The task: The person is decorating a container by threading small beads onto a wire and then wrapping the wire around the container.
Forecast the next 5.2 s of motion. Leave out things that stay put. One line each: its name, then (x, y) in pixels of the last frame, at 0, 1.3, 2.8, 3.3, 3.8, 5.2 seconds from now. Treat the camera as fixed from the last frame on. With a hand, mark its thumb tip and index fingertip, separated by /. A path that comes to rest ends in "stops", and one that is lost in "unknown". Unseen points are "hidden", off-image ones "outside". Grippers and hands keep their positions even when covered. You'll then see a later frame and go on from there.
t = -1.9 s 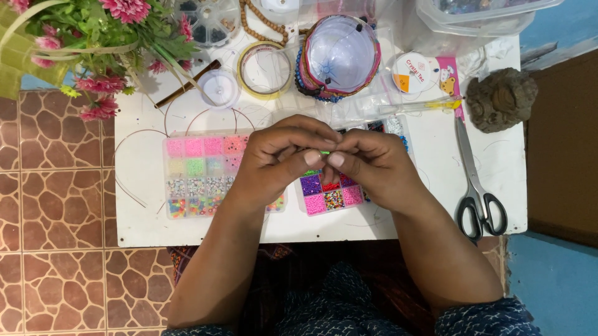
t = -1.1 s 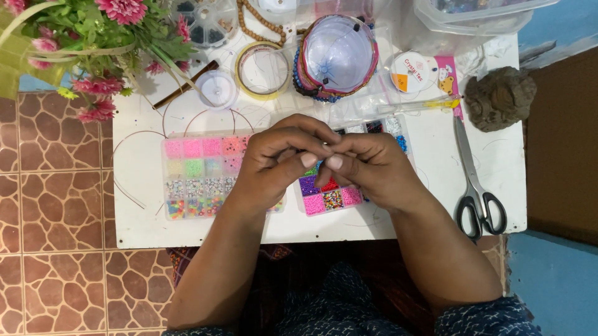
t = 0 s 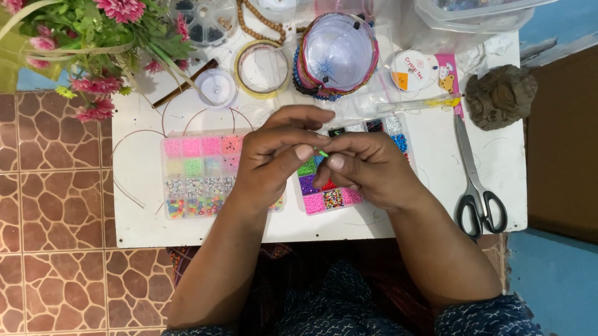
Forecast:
pink container decorated with beads: (336, 55) (336, 55) (336, 55) (336, 55) (333, 65) (335, 102)
thin wire strung with green beads: (323, 153) (324, 150) (351, 114) (354, 109) (358, 105) (343, 114)
left hand: (311, 148)/(325, 135) (314, 149)/(321, 137) (279, 331)/outside (377, 290)/(388, 292) (340, 120)/(344, 86) (315, 114)/(314, 106)
right hand: (331, 162)/(318, 154) (339, 162)/(319, 151) (360, 118)/(358, 116) (377, 110)/(373, 107) (378, 108)/(370, 95) (369, 116)/(366, 114)

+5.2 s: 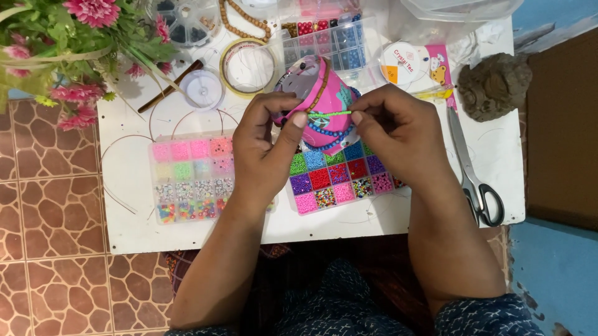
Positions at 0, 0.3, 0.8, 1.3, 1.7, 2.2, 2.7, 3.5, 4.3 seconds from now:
pink container decorated with beads: (318, 103) (318, 103) (318, 108) (319, 109) (323, 111) (322, 113) (316, 118) (309, 116) (308, 121)
thin wire strung with green beads: (330, 114) (331, 113) (332, 115) (330, 122) (330, 125) (329, 128) (318, 142) (305, 142) (302, 150)
left hand: (300, 116)/(298, 107) (304, 119)/(296, 110) (302, 121)/(294, 122) (300, 132)/(296, 119) (309, 134)/(300, 128) (307, 135)/(296, 132) (315, 153)/(300, 133) (326, 148)/(309, 110) (328, 147)/(295, 138)
right hand: (357, 115)/(354, 113) (358, 112)/(356, 103) (366, 104)/(365, 102) (364, 105)/(364, 100) (362, 109)/(359, 102) (358, 116)/(360, 109) (351, 127)/(358, 118) (332, 139)/(353, 139) (333, 148)/(349, 140)

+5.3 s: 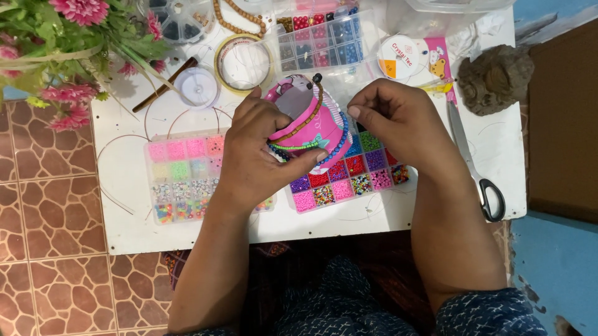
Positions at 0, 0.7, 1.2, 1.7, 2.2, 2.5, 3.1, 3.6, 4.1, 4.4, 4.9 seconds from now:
pink container decorated with beads: (310, 121) (309, 121) (309, 119) (309, 120) (310, 119) (313, 117) (309, 118) (305, 120) (305, 124) (307, 133) (287, 128)
thin wire strung with green beads: (297, 147) (302, 147) (293, 145) (293, 147) (298, 143) (303, 141) (292, 138) (288, 140) (286, 158) (285, 174) (274, 154)
left hand: (328, 151)/(286, 135) (286, 134)/(288, 138) (308, 156)/(286, 132) (320, 139)/(284, 136) (278, 128)/(286, 132) (270, 137)/(281, 116) (301, 145)/(286, 111) (309, 143)/(279, 126) (314, 157)/(275, 143) (315, 177)/(273, 161) (256, 160)/(232, 140)
right hand: (354, 110)/(354, 112) (352, 112)/(347, 108) (351, 110)/(347, 107) (349, 109)/(345, 107) (351, 110)/(347, 107) (355, 107)/(350, 105) (352, 108)/(348, 106) (368, 101)/(364, 100) (363, 117)/(360, 113) (357, 124)/(356, 121) (361, 125)/(354, 116)

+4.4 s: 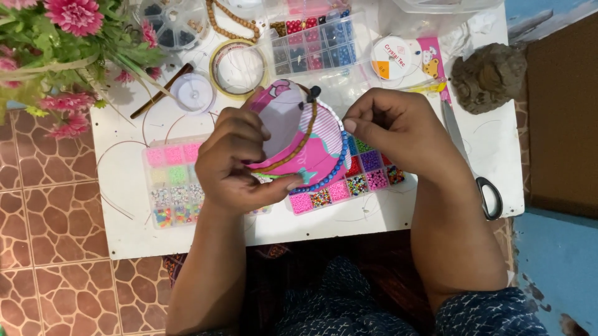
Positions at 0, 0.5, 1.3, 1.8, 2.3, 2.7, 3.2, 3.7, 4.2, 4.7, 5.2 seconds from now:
pink container decorated with beads: (297, 135) (276, 131) (273, 124) (310, 97) (311, 90) (320, 91) (314, 98) (301, 110) (292, 109) (365, 67) (310, 82)
thin wire strung with green beads: (273, 176) (261, 157) (230, 148) (287, 102) stops
left hand: (305, 179)/(264, 164) (246, 163)/(224, 144) (200, 160)/(221, 129) (285, 157)/(266, 108) (291, 139)/(261, 92) (288, 140)/(273, 107) (285, 135)/(275, 113) (284, 133)/(272, 115) (248, 124)/(258, 120) (215, 138)/(227, 101) (251, 129)/(237, 82)
right hand: (348, 125)/(347, 122) (350, 126)/(343, 117) (326, 159)/(337, 106) (366, 90)/(350, 69) (356, 142)/(337, 61) (356, 122)/(338, 69) (337, 117)/(319, 77) (325, 144)/(323, 84) (312, 155)/(340, 71) (398, 144)/(425, 33) (327, 135)/(341, 66)

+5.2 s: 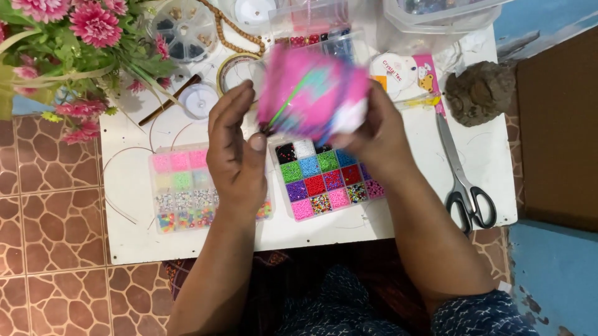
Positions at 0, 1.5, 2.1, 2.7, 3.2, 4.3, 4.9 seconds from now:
pink container decorated with beads: (313, 93) (275, 96) (296, 91) (326, 98) stops
left hand: (259, 135)/(247, 92) (289, 122)/(269, 124) (310, 123)/(305, 109) (318, 160)/(317, 163) (323, 162)/(318, 172) (316, 169)/(320, 166) (322, 171)/(326, 165)
right hand: (329, 142)/(342, 79) (511, 126)/(490, 128) (528, 133)/(517, 130) (484, 137)/(485, 118) (445, 137)/(435, 128) (402, 139)/(405, 134) (395, 143)/(396, 135)

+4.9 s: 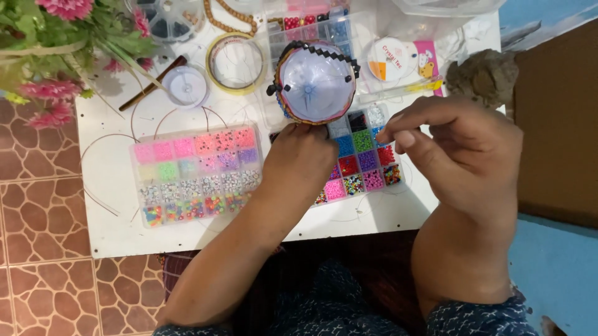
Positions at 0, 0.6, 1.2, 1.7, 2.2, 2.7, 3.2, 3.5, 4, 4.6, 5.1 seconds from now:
pinch of small green beads: hidden hidden hidden hidden hidden hidden hidden (332, 161) (288, 147) (278, 139) (289, 139)
left hand: (316, 162)/(320, 156) (322, 158)/(326, 166) (318, 155)/(324, 158) (325, 159)/(321, 163) (326, 155)/(329, 156) (331, 163)/(331, 163) (330, 159)/(333, 159) (330, 164)/(333, 158) (284, 150)/(289, 143) (275, 141)/(277, 133) (288, 140)/(289, 127)
right hand: (396, 133)/(397, 125) (394, 134)/(391, 128) (390, 140)/(384, 135) (386, 140)/(381, 137) (383, 139)/(377, 136) (368, 137)/(366, 131) (384, 124)/(387, 120) (379, 127)/(383, 122) (347, 146)/(354, 137) (328, 164)/(334, 153) (319, 160)/(322, 156)

